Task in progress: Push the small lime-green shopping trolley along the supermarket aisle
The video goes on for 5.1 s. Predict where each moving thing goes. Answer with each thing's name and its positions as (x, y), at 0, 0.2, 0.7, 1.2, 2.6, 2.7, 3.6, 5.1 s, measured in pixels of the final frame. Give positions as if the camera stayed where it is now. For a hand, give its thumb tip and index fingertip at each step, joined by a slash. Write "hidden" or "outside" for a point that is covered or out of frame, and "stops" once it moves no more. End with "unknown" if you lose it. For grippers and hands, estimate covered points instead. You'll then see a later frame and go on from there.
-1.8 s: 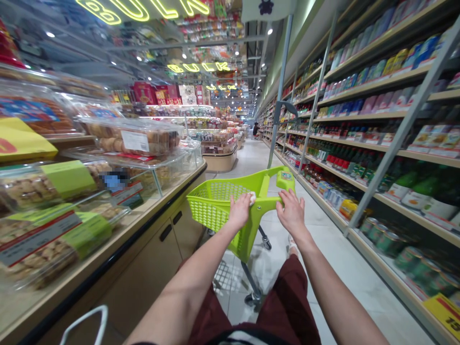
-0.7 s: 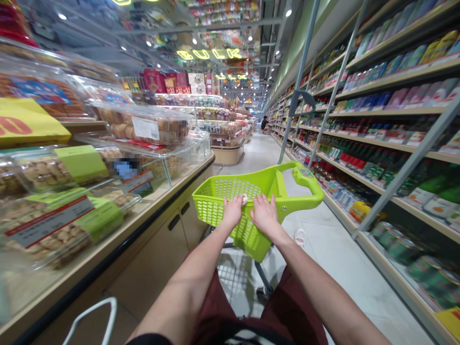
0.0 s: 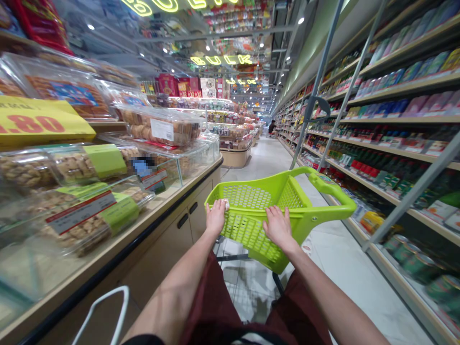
crumpled white wipe: (226, 204) (234, 207) (217, 204) (225, 205) (262, 209) (273, 213) (263, 208) (315, 209)
left hand: (220, 210)/(226, 202) (228, 213)/(235, 204) (213, 211)/(219, 203) (220, 213)/(225, 202) (256, 216)/(262, 206) (269, 217)/(276, 207) (258, 215)/(264, 205) (293, 232)/(295, 211)
right hand: (266, 220)/(266, 209) (252, 222)/(252, 210) (246, 223)/(246, 210) (254, 221)/(253, 209) (275, 220)/(271, 208) (279, 219)/(275, 207) (293, 216)/(290, 205) (321, 215)/(319, 197)

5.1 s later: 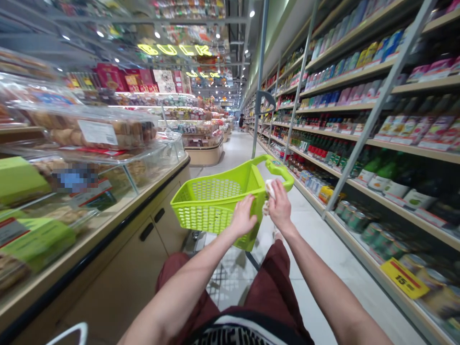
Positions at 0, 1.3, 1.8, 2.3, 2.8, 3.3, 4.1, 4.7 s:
lime-green shopping trolley: (227, 202) (223, 197) (220, 196) stops
crumpled white wipe: (270, 193) (263, 179) (257, 178) hidden hidden hidden hidden hidden
left hand: (255, 217)/(255, 197) (217, 210)/(221, 191) (219, 212)/(220, 195) (233, 234)/(236, 217) (236, 229)/(239, 211) (229, 222)/(229, 204) (223, 226)/(223, 208) (213, 227)/(212, 209)
right hand: (275, 197)/(272, 181) (266, 185)/(261, 175) (263, 186)/(258, 174) (250, 211)/(240, 206) (244, 212)/(236, 206) (248, 204)/(238, 197) (241, 217)/(232, 213) (229, 214)/(221, 210)

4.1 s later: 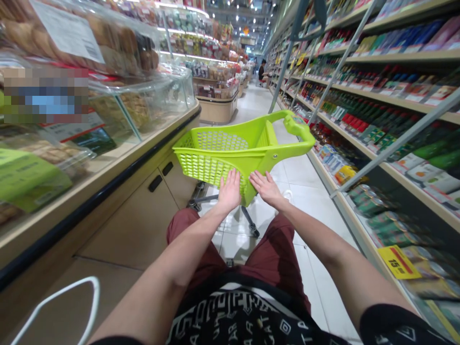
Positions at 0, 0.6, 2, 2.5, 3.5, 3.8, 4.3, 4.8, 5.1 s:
left hand: (237, 191)/(238, 172) (225, 190)/(226, 171) (203, 180)/(203, 165) (196, 180)/(196, 164) (178, 180)/(175, 164) (178, 175)/(177, 160) (185, 176)/(184, 160) (197, 176)/(197, 160) (203, 174)/(203, 157)
right hand: (257, 185)/(248, 179) (243, 179)/(235, 173) (215, 172)/(206, 167) (208, 175)/(201, 171) (182, 167)/(176, 162) (189, 163)/(180, 157) (201, 173)/(193, 169) (212, 177)/(205, 171) (218, 166)/(209, 158)

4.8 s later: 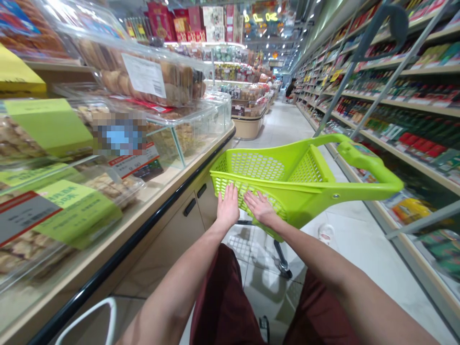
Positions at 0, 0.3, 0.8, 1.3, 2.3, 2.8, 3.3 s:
lime-green shopping trolley: (277, 185) (278, 186) (277, 187) (278, 188) (290, 193) (293, 195) (290, 192)
crumpled white wipe: hidden (253, 182) (267, 181) hidden hidden (359, 188) (372, 179)
left hand: (234, 206)/(235, 188) (241, 204)/(242, 185) (248, 207)/(248, 186) (258, 211)/(260, 189) (302, 219)/(310, 194) unknown
right hand: (250, 208)/(242, 200) (259, 198)/(249, 188) (274, 197)/(264, 186) (283, 208)/(273, 197) (325, 215)/(312, 202) (361, 206)/(359, 185) (373, 194)/(374, 170)

